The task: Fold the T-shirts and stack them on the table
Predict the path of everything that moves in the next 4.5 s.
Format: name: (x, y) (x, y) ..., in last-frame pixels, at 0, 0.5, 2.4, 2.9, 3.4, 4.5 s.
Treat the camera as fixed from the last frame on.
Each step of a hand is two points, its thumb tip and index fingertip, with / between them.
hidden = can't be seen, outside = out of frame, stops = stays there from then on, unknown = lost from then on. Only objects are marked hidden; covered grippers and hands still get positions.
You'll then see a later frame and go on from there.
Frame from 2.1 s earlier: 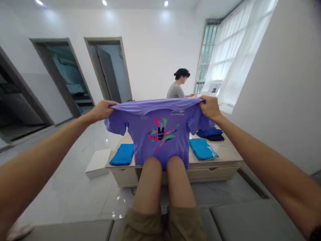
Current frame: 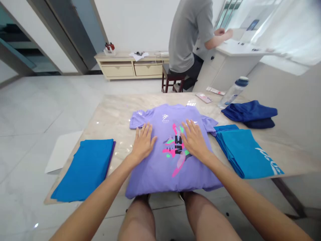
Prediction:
lavender printed T-shirt: (172, 149) (170, 150) (158, 156) (159, 155) (159, 155) (160, 157)
left hand: (154, 134)/(152, 124) (150, 148)/(146, 137) (97, 134)/(96, 139) (106, 134)/(103, 134) (104, 140)/(98, 146) (135, 133)/(132, 128)
right hand: (182, 132)/(182, 121) (186, 148)/(186, 138) (204, 128)/(210, 126) unknown

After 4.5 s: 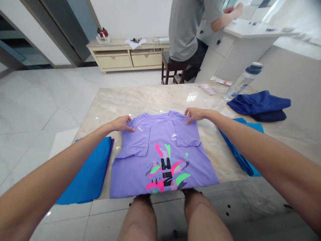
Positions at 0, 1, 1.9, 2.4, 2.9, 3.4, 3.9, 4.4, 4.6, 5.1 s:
lavender printed T-shirt: (161, 154) (165, 145) (167, 156) (172, 161) (164, 156) (160, 157) (150, 164) (144, 163) (142, 160) (141, 162)
left hand: (134, 130)/(131, 124) (134, 117)/(132, 116) (119, 178)/(120, 189) (149, 178)/(152, 173) (224, 170)/(207, 164) (205, 167)/(199, 167) (159, 169)/(156, 171) (127, 171)/(124, 180) (121, 175)/(118, 183) (119, 169)/(112, 164)
right hand: (187, 124)/(185, 117) (195, 111)/(193, 110) (219, 170)/(216, 180) (229, 165)/(224, 161) (211, 149)/(208, 155) (200, 135)/(202, 142) (162, 127)/(163, 128) (141, 130)/(141, 131) (132, 128)/(130, 124) (149, 161)/(153, 160)

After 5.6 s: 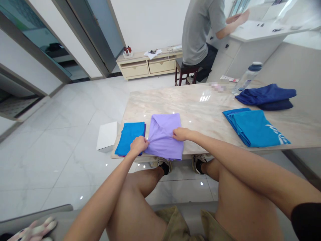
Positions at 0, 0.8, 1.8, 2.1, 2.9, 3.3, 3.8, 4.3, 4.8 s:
lavender printed T-shirt: (165, 137) (164, 139) (165, 137) (165, 136) (166, 136) (166, 137) (172, 134) (179, 117) (184, 115)
left hand: (149, 143)/(147, 146) (153, 129)/(151, 129) (157, 115)/(156, 116) (157, 119)/(155, 118) (148, 134)/(148, 134) (159, 127)/(155, 129) (163, 127)/(160, 131) (165, 112)/(159, 114) (164, 108)/(155, 113)
right hand: (172, 136)/(175, 136) (169, 118)/(170, 116) (179, 119)/(179, 116) (172, 130)/(172, 129) (181, 134)/(182, 131) (174, 131)/(178, 133) (182, 120)/(182, 122) (195, 104)/(197, 105) (203, 97)/(208, 101)

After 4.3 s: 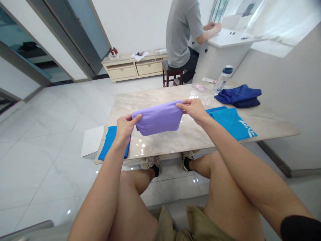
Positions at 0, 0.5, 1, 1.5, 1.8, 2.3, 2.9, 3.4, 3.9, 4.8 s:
lavender printed T-shirt: (159, 118) (161, 117) (167, 138) (167, 140) (181, 134) (300, 147) (233, 117) (230, 118) (231, 120) (231, 120)
left hand: (144, 114)/(140, 116) (143, 110)/(135, 115) (151, 133)/(150, 130) (158, 152)/(163, 152) (163, 140)/(166, 138) (175, 139)/(173, 137) (171, 140)/(167, 138) (172, 138)/(168, 137) unknown
right hand: (173, 105)/(176, 106) (179, 98)/(184, 102) (180, 128)/(184, 129) (176, 137)/(178, 135) (186, 129)/(188, 126) (317, 130)/outside (246, 124)/(252, 124) (244, 116)/(242, 110) (219, 130)/(223, 120) (215, 115)/(221, 107)

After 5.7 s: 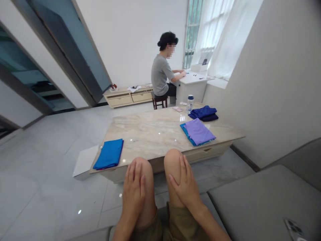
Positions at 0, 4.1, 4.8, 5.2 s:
bright blue T-shirt: (109, 154) (127, 114) (122, 105) (154, 118)
left hand: (140, 178)/(139, 163) (56, 50)/(51, 49) (30, 45)/(32, 42) (117, 112)/(113, 108)
right hand: (171, 175)/(181, 158) (91, 153)/(109, 119) (142, 56)/(143, 61) (138, 55)/(139, 56)

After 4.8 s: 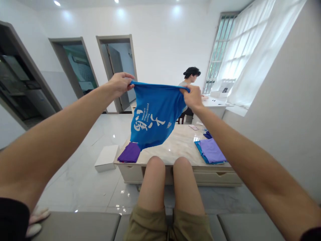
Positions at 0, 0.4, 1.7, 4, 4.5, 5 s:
bright blue T-shirt: (154, 114) (175, 128) (166, 125) (182, 132) (183, 126) (165, 138)
left hand: (132, 79)/(133, 78) (156, 117)/(154, 114) (156, 106)/(153, 104) (158, 135)/(158, 130) (182, 102)/(178, 100) (167, 101)/(166, 102)
right hand: (181, 88)/(180, 90) (180, 87)/(179, 87) (177, 127)/(178, 132) (191, 84)/(188, 87) (186, 85)/(185, 85) (166, 141)/(167, 138)

